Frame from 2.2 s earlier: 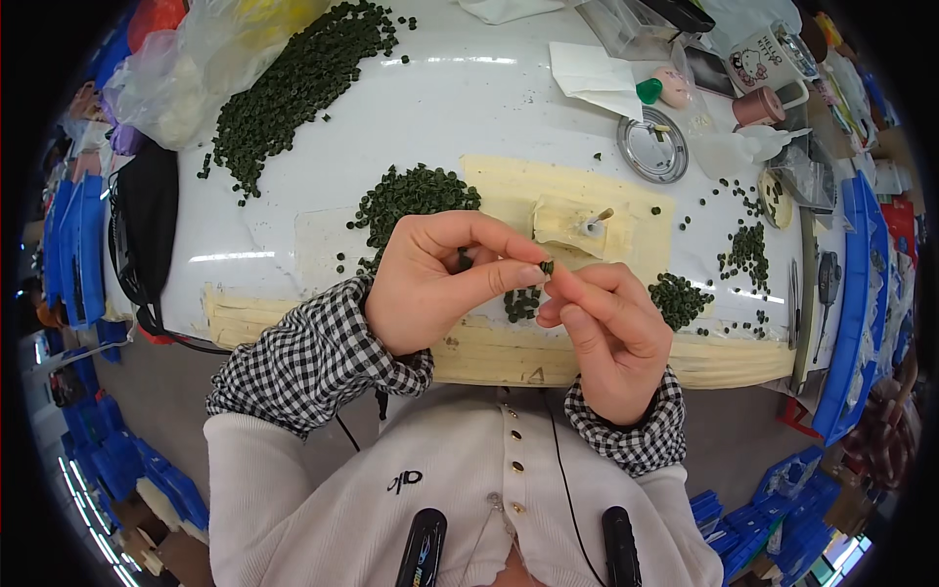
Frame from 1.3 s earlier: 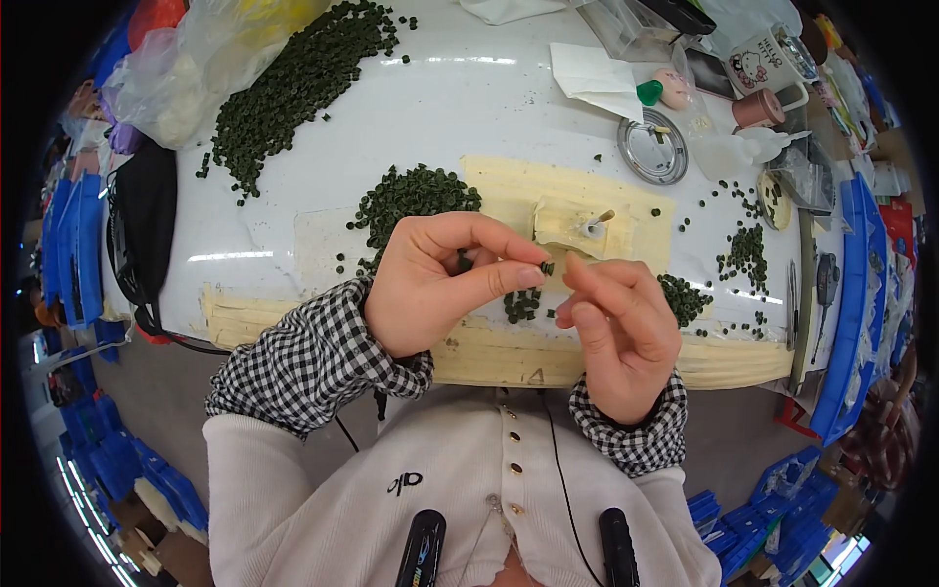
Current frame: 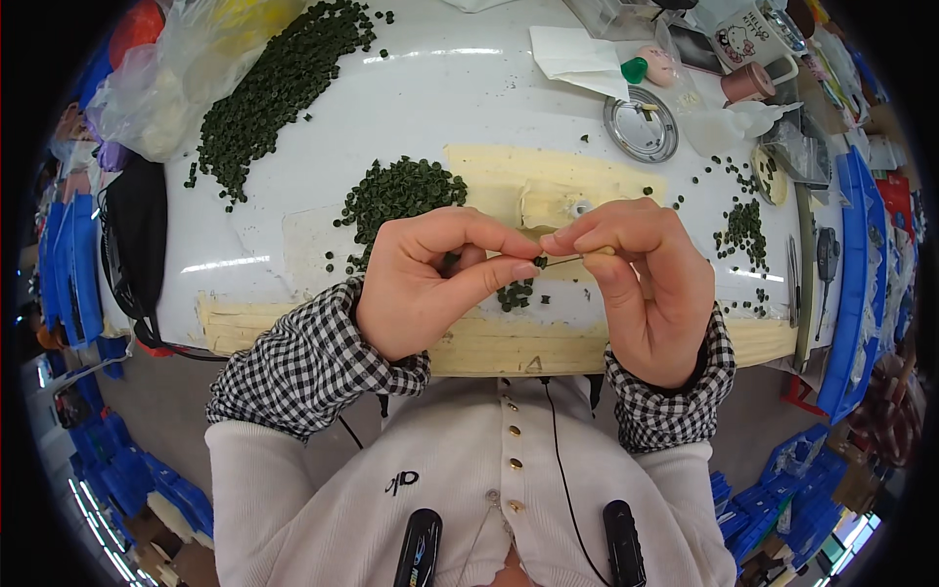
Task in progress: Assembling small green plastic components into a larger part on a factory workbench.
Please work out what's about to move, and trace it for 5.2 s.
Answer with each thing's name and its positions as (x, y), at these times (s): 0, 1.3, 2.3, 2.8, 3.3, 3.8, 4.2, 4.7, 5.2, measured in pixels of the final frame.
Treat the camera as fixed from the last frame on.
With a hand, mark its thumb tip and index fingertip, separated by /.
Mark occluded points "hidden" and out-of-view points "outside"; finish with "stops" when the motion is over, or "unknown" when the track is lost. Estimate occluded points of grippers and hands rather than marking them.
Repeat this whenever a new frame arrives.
needle applicator with tan handle: (587, 254) (596, 205) stops
small green plastic part: (540, 261) (528, 235) (535, 278) (531, 290) hidden hidden hidden hidden hidden
tiny green plastic insert: hidden hidden hidden hidden hidden hidden hidden (568, 270) (546, 257)
left hand: (511, 277)/(518, 260) (497, 256)/(507, 236) (517, 290)/(523, 273) (515, 295)/(515, 281) (501, 230)/(530, 239) (496, 224)/(535, 221) (508, 244)/(537, 230) (515, 264)/(535, 239) (518, 276)/(525, 253)
right hand: (580, 255)/(585, 238) (563, 283)/(551, 230) (644, 268)/(652, 243) (634, 278)/(641, 268) (633, 261)/(638, 243) (634, 258)/(641, 250) (634, 275)/(641, 265) (568, 281)/(573, 260) (553, 268)/(562, 257)

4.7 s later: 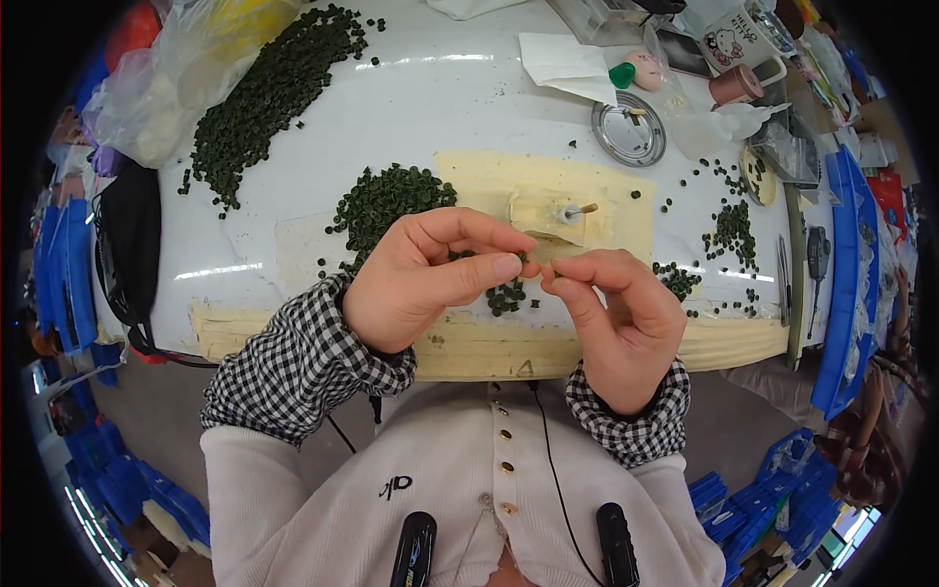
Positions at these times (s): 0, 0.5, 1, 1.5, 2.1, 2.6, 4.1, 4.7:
tiny green plastic insert: (556, 274) (535, 262) hidden hidden hidden hidden hidden hidden
left hand: (504, 269)/(524, 244) (507, 281)/(514, 258) (501, 271)/(505, 255) (496, 271)/(508, 249) (499, 269)/(512, 246) (505, 270)/(511, 247) (499, 285)/(512, 264) (492, 266)/(496, 251)
right hand: (557, 285)/(561, 264) (541, 272)/(550, 261) (536, 285)/(540, 252) (530, 292)/(532, 255) stops

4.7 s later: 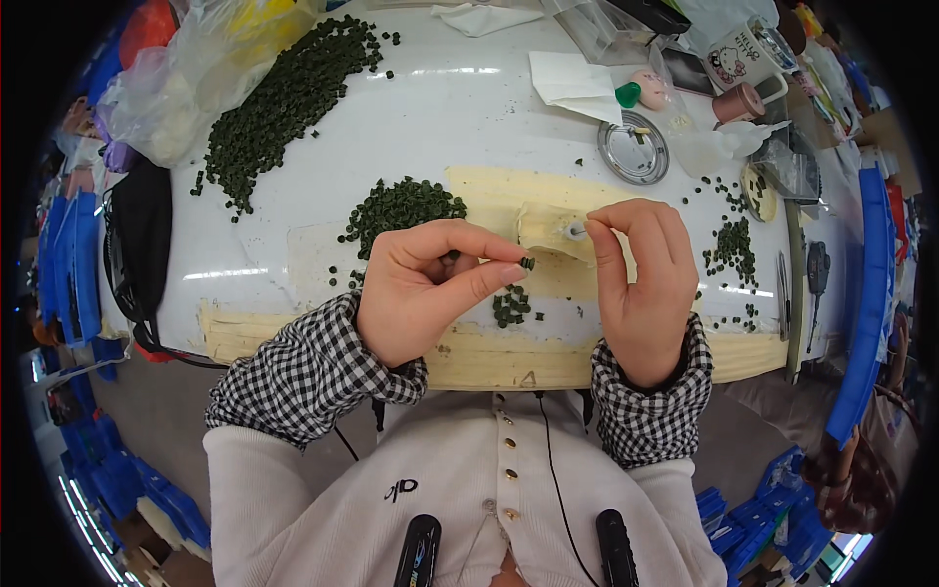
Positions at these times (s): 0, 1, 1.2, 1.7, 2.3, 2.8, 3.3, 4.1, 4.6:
small green plastic part: (527, 263) (521, 261) (525, 263) (524, 261) (525, 263) (533, 282) (524, 298) hidden hidden
left hand: (500, 279)/(504, 264) (508, 271)/(514, 254) (506, 272)/(515, 253) (504, 272)/(514, 253) (508, 276)/(515, 258) (513, 298)/(514, 285) (502, 306)/(517, 295) (533, 315)/(553, 315) (510, 267)/(533, 264)
right hand: (600, 228)/(610, 219) (548, 303)/(529, 257) (549, 303)/(532, 258) (546, 307)/(532, 260) (543, 316)/(530, 266) (597, 305)/(599, 268) (621, 295)/(628, 289) (579, 306)/(579, 284) (569, 299)/(566, 271)

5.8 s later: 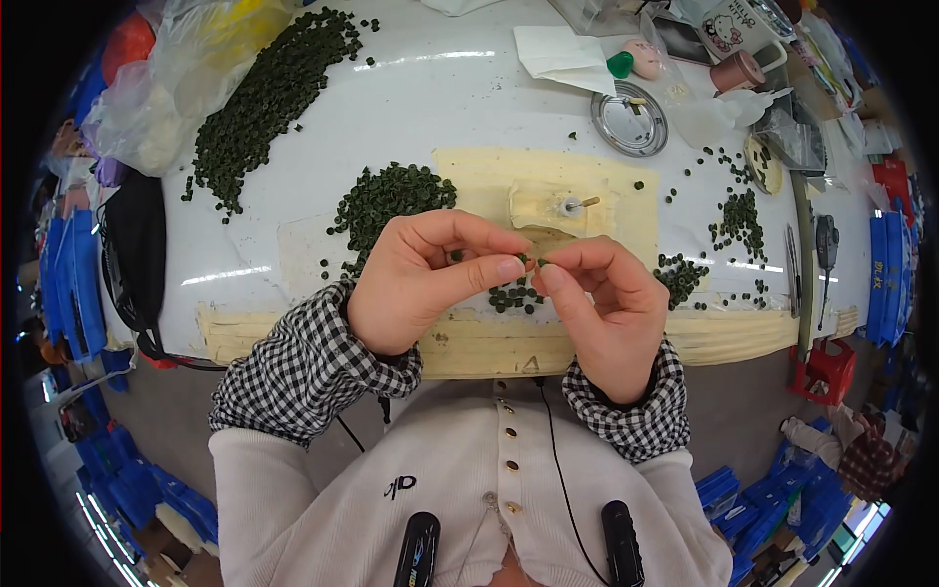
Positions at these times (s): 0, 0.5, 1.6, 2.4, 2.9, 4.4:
needle applicator with tan handle: (587, 203) (587, 203) (587, 203) (587, 203) (587, 203) (638, 215)
small green plastic part: (522, 258) (526, 266) (516, 240) (521, 253) stops
left hand: (506, 272)/(517, 251) (506, 280)/(515, 261) (492, 256)/(499, 235) (494, 268)/(498, 253) stops
right hand: (547, 280)/(550, 264) (541, 277)/(544, 262) (537, 287)/(526, 244) (541, 291)/(524, 255) (545, 287)/(531, 249) (642, 216)/(653, 207)

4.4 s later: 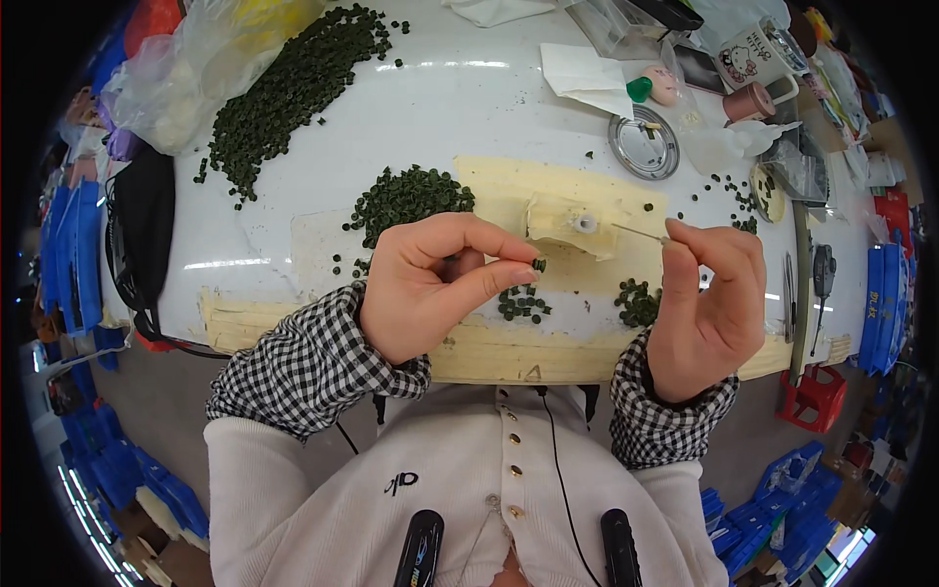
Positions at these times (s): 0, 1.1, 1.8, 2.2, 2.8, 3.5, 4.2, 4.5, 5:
needle applicator with tan handle: (651, 236) (615, 224) (595, 213) stops
small green plastic part: (538, 264) (537, 271) (534, 258) (531, 261) (528, 292) hidden hidden hidden hidden
left hand: (508, 281)/(515, 264) (507, 285)/(512, 270) (503, 276)/(511, 256) (505, 275)/(516, 256) (512, 303)/(517, 288) (488, 206)/(520, 214) (532, 283)/(561, 281) (527, 285)/(551, 292) (523, 271)/(542, 274)
right hand: (654, 238)/(665, 229) (631, 225)/(642, 217) (559, 297)/(549, 253) (552, 299)/(542, 255) (641, 291)/(649, 281) (626, 290)/(631, 278) (633, 288)/(644, 283) (597, 306)/(604, 292) (592, 290)/(585, 265)

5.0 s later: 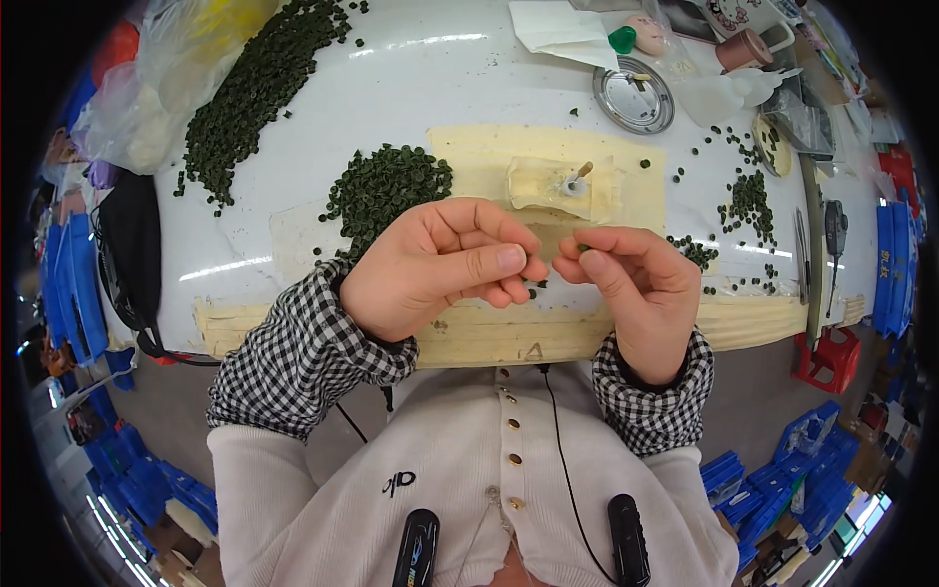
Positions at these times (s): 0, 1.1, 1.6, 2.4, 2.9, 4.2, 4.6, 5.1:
tiny green plastic insert: (582, 248) (562, 257) (545, 260) hidden hidden hidden hidden hidden
left hand: (508, 244)/(531, 245) (517, 264)/(524, 247) (516, 269)/(525, 258) (507, 251)/(517, 251) (502, 253)/(513, 238) stops
right hand: (588, 259)/(578, 232) (560, 273)/(560, 248) (546, 276)/(549, 251) (545, 283)/(542, 250) (539, 284)/(532, 245) (542, 279)/(537, 242) (543, 280)/(538, 243) (590, 181)/(600, 164)

